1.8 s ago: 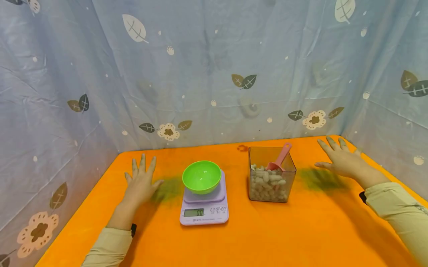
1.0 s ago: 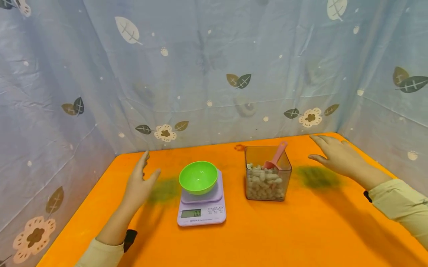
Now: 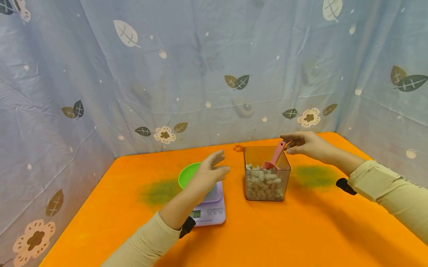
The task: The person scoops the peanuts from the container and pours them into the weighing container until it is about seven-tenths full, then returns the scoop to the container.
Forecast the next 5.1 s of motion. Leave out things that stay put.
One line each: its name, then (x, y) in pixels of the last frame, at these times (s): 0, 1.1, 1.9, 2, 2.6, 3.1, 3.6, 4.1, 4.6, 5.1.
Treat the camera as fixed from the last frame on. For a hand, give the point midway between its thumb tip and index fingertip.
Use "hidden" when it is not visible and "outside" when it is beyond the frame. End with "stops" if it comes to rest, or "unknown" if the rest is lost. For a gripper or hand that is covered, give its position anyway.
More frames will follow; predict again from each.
pink plastic scoop: (274, 159) (272, 160) (270, 164) (270, 164) (272, 158) (276, 157) (276, 156) (277, 153) (277, 145) (263, 141)
left hand: (228, 160) (248, 159) (248, 160) (248, 160) (249, 160) (249, 160) (249, 160) (250, 160) (236, 159) (203, 158)
right hand: (285, 144) (273, 153) (275, 149) (276, 150) (285, 145) (295, 144) (298, 146) (302, 143) (304, 137) (288, 131)

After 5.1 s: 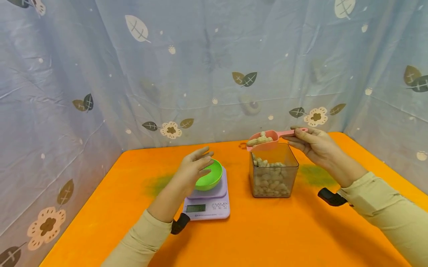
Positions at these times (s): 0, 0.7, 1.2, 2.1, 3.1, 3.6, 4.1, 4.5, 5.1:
pink plastic scoop: (270, 139) (246, 143) (236, 148) (228, 153) (260, 140) (286, 142) (289, 145) (280, 153) (277, 162)
left hand: (210, 153) (183, 165) (185, 174) (186, 174) (178, 165) (205, 163) (239, 162) (252, 158) (255, 159)
right hand: (296, 129) (270, 132) (257, 138) (239, 139) (280, 127) (309, 128) (299, 131) (282, 142) (280, 149)

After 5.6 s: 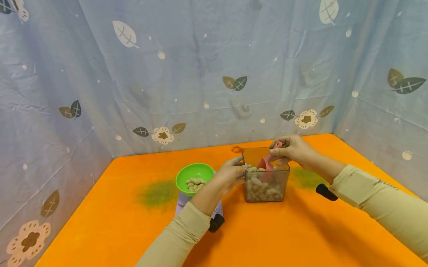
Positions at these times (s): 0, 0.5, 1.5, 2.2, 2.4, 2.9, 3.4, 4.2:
pink plastic scoop: (267, 165) (264, 160) (270, 155) (279, 152) (280, 151) (275, 145) (262, 142) (241, 148)
left hand: (246, 162) (248, 162) (246, 161) (246, 161) (242, 163) (217, 163) (188, 162) (176, 174)
right hand: (272, 150) (271, 147) (289, 143) (302, 140) (304, 137) (299, 132) (284, 130) (261, 135)

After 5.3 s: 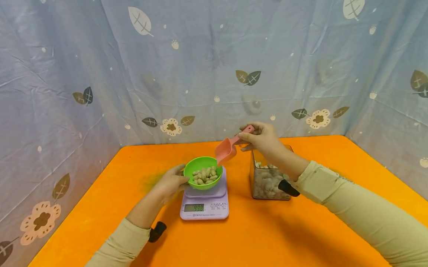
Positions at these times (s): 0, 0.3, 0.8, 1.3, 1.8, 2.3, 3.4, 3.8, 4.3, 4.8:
pink plastic scoop: (229, 147) (237, 145) (256, 141) (280, 140) (295, 146) (292, 153) (286, 167) (286, 168) (279, 165) (276, 165)
right hand: (240, 132) (251, 129) (276, 126) (305, 126) (309, 129) (293, 137) (276, 158) (279, 152) (282, 147) (282, 148)

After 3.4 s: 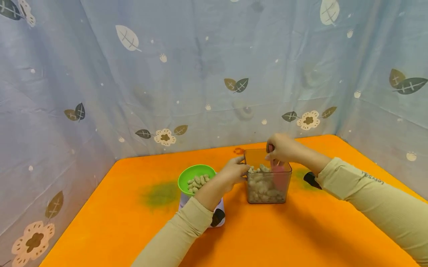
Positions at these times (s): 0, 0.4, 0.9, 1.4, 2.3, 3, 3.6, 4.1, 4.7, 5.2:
pink plastic scoop: (277, 168) (277, 169) (270, 167) (268, 167) (273, 158) (278, 151) (267, 144) (248, 144) (227, 151) (213, 155)
left hand: (250, 161) (249, 161) (248, 161) (249, 161) (248, 161) (245, 160) (211, 152) (186, 158) (174, 168) (182, 182)
right hand: (267, 161) (269, 154) (272, 149) (272, 150) (291, 145) (300, 136) (288, 129) (268, 130) (243, 137) (219, 141)

